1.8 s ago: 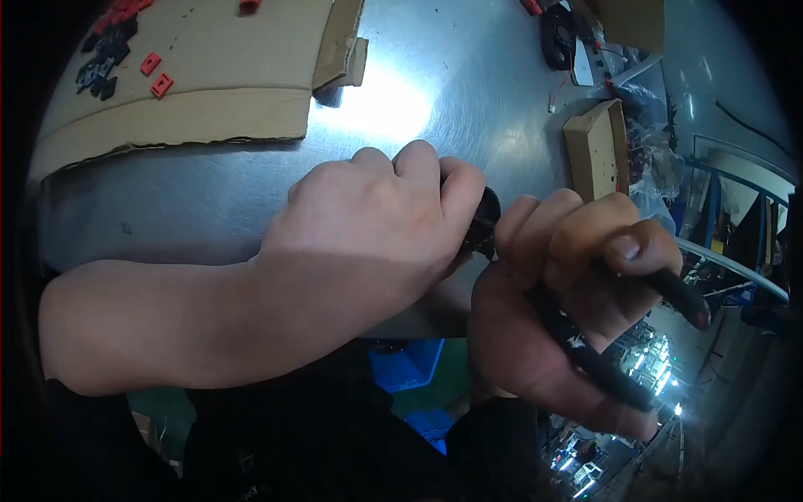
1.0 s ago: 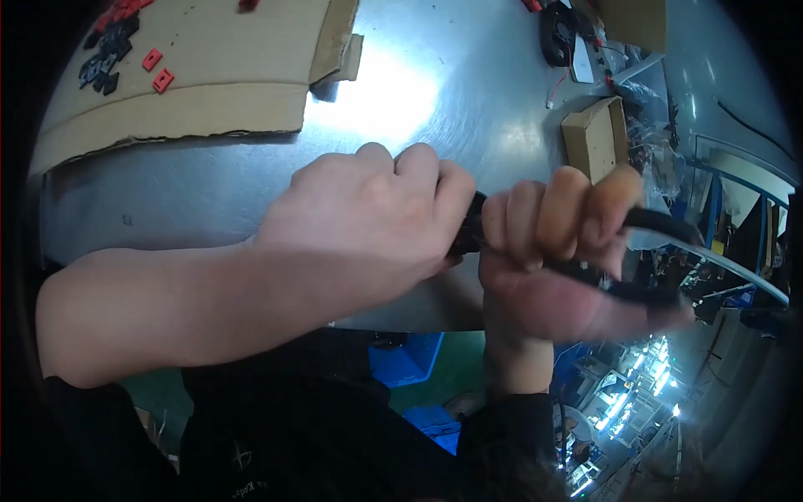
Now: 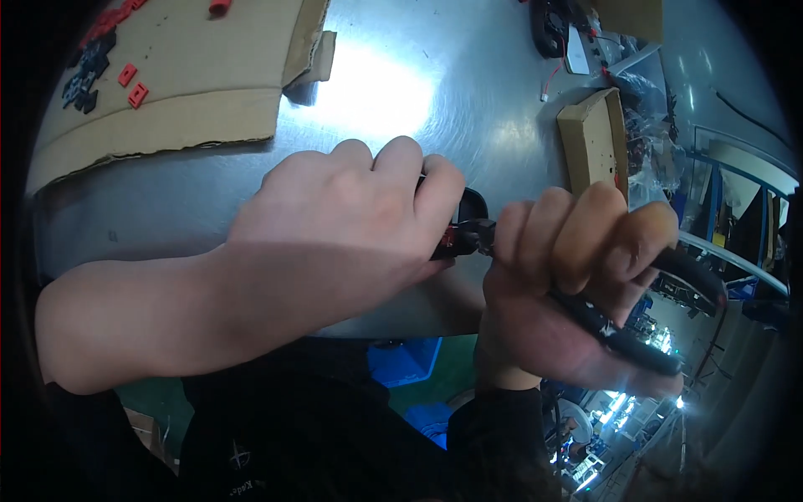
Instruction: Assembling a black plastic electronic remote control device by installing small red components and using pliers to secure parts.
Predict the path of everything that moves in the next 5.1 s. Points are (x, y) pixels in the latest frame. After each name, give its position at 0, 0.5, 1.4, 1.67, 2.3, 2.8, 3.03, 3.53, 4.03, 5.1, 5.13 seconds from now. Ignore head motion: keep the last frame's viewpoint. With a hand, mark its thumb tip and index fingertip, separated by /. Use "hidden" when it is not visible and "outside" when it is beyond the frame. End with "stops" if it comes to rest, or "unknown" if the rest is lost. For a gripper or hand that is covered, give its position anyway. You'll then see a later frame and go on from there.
black-handled cutting pliers: (590, 276) (559, 297) (579, 261) (585, 261) (597, 293) (594, 285) (613, 229) (596, 243) (575, 287) (587, 274) (589, 276)
black oval device housing with fan: (449, 223) (464, 220) (449, 244) (443, 252) (429, 251) (424, 244) (441, 228) (442, 223) (453, 220) stops
left hand: (384, 250)/(410, 180) (390, 235)/(403, 176) (404, 252)/(423, 191) (411, 244)/(421, 191) (413, 254)/(425, 192) (423, 255)/(435, 191) (416, 258)/(436, 185) (409, 250)/(433, 170) (408, 251)/(433, 170) (406, 244)/(437, 165) (407, 243)/(438, 165)
right hand: (673, 419)/(630, 268) outside/(580, 304) (702, 323)/(589, 262) (703, 305)/(587, 268) (712, 304)/(613, 261) (710, 289)/(602, 228) (711, 300)/(672, 192) (700, 352)/(607, 206) (634, 427)/(588, 265) (664, 408)/(598, 257) (660, 411)/(595, 260)

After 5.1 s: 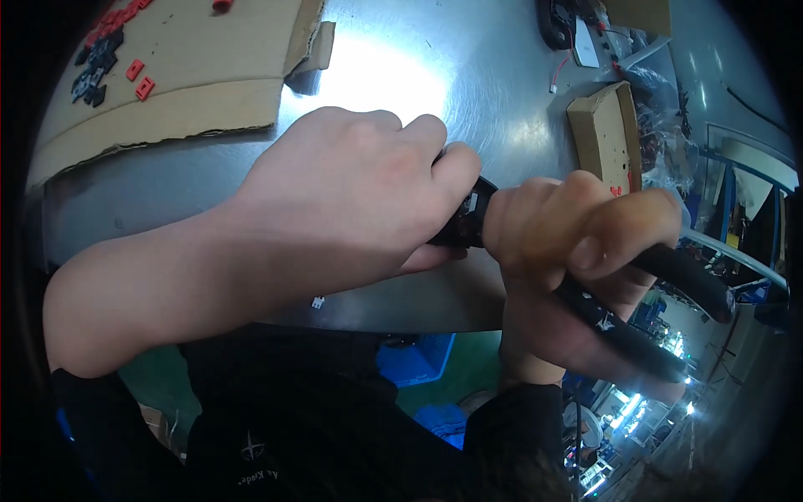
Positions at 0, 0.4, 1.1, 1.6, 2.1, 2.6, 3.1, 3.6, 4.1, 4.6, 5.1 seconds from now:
black-handled cutting pliers: (598, 276) (604, 260) (614, 235) (596, 236) (583, 259) (603, 238) (626, 217) (520, 195) (585, 250) (648, 170) (630, 160)
black oval device housing with fan: (454, 220) (441, 241) (440, 208) (439, 208) (442, 203) (436, 201) (423, 190) (432, 150) (460, 55) (434, 157) (412, 225)
left hand: (412, 243)/(443, 162) (427, 253)/(441, 181) (430, 247)/(435, 176) (408, 236)/(436, 161) (400, 232)/(433, 151) (420, 232)/(433, 157) (415, 227)/(436, 141) (450, 198)/(470, 43) (442, 110)/(487, 20) (386, 218)/(496, 46) (396, 263)/(409, 178)
right hand: (670, 423)/(604, 258) (671, 348)/(545, 270) (716, 312)/(653, 232) (704, 355)/(630, 166) (662, 409)/(615, 223) (690, 370)/(652, 217) (698, 319)/(642, 150) (471, 157)/(432, 113) (506, 153)/(467, 89) (509, 140)/(487, 67) (662, 229)/(601, 68)

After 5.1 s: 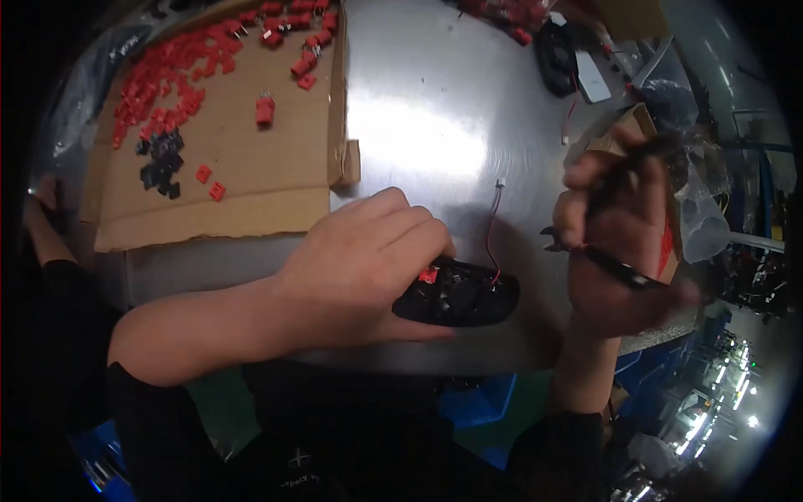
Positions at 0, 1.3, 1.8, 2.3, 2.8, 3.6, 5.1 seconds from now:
black-handled cutting pliers: (609, 226) (611, 200) (557, 133) (599, 166) (508, 137) (534, 165) (534, 165)
black oval device housing with fan: (449, 292) (465, 279) outside outside stops
black oval device housing with fan: outside outside outside outside hidden (223, 379) (465, 260)
red socket connector with metal pins: (265, 110) (265, 110) (265, 110) (265, 110) (265, 110) (263, 131) (494, 253)
left hand: (438, 324)/(439, 260) (457, 307)/(448, 247) outside outside (115, 272)/(118, 186) (226, 317)/(260, 282) (447, 237)/(459, 160)
right hand: (639, 285)/(588, 128) (709, 233)/(650, 149) (605, 114)/(559, 85) (649, 197)/(584, 81) (458, 194)/(493, 101) (273, 142)/(289, 117) (462, 260)/(483, 233)

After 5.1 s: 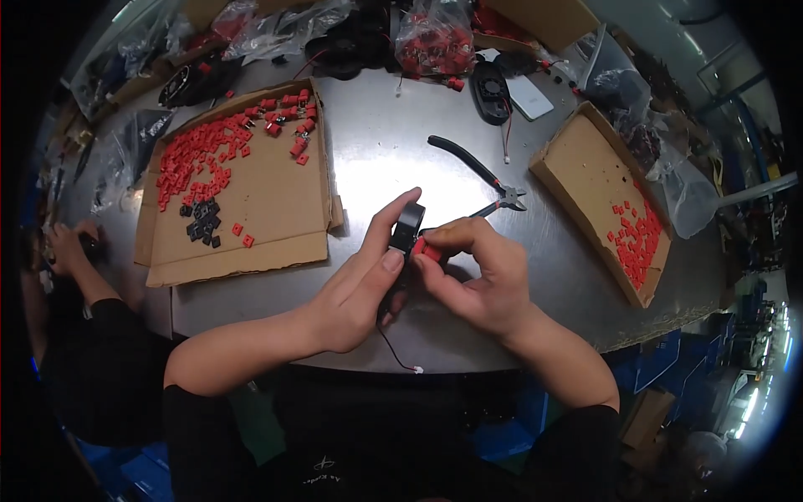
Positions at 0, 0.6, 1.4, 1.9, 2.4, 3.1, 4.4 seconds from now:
black oval device housing with fan: (400, 257) (402, 267) (458, 295) (401, 254) (395, 269) (407, 294) (418, 272)
red socket connector with metal pins: (425, 251) (417, 252) (420, 254) (408, 264) (398, 273) (400, 290) hidden
small red square plate: (237, 228) (237, 228) (237, 228) (237, 228) (237, 228) (237, 228) (416, 203)
left hand: (393, 247)/(407, 196) (403, 248)/(420, 221) (379, 233)/(381, 222) (393, 277)/(386, 254) (399, 291)/(409, 237) (412, 316)/(415, 264) (432, 298)/(425, 247)
right hand: (419, 267)/(427, 243) (415, 265)/(422, 245) (398, 266)/(411, 256) (436, 261)/(438, 203) (428, 294)/(432, 280) (453, 265)/(465, 256) (430, 204)/(444, 187)

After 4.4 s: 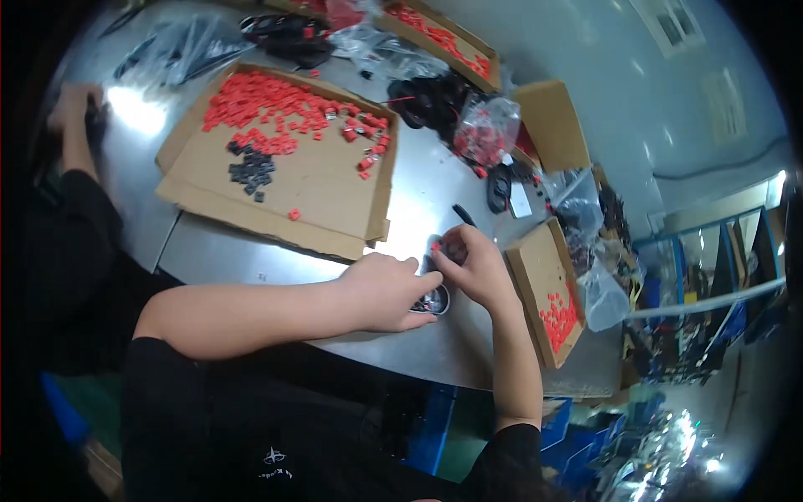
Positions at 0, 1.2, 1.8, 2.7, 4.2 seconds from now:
black-handled cutting pliers: (467, 223) (467, 223) (467, 223) (467, 223) (497, 299)
black oval device housing with fan: (424, 297) (428, 303) (427, 306) (431, 305) (438, 308)
small red square plate: (435, 247) (432, 306) (435, 305) (433, 307) hidden
left hand: (427, 319)/(429, 281) (420, 331)/(432, 287) (413, 329)/(434, 287) (417, 329)/(434, 286) (423, 325)/(427, 290)
right hand: (439, 252)/(450, 243) (443, 325)/(443, 313) (441, 327)/(444, 316) (444, 338)/(439, 322) (541, 335)/(498, 303)

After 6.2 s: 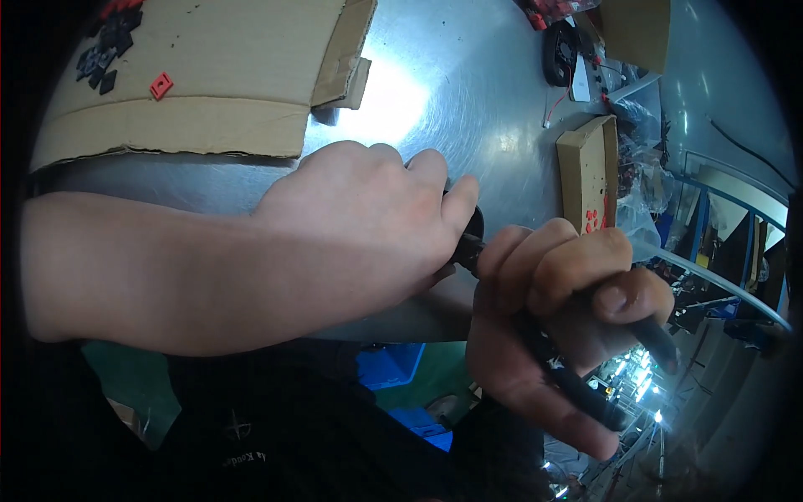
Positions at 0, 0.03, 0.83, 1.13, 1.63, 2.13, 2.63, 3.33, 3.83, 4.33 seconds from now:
black-handled cutting pliers: (571, 320) (574, 316) (568, 329) (572, 343) (573, 320) (589, 286) (603, 270) (592, 246) (628, 270) (602, 272)
black oval device housing with fan: (462, 236) (462, 236) (469, 236) (467, 233) (439, 229) (438, 230) (435, 244) (421, 248) (440, 245) (460, 252)
left hand: (403, 265)/(444, 185) (404, 265)/(445, 184) (432, 245)/(434, 192) (432, 254)/(450, 182) (425, 248)/(414, 191) (424, 250)/(416, 187) (424, 266)/(418, 197) (428, 272)/(408, 201) (417, 272)/(431, 191) (407, 258)/(448, 197)
right hand: (580, 480)/(623, 290) (582, 480)/(626, 288) (553, 498)/(615, 253) (569, 486)/(596, 231) (662, 415)/(502, 188) (688, 336)/(571, 269) (705, 276)/(584, 299) (694, 211)/(575, 285) (711, 331)/(632, 266) (701, 323)/(623, 242)

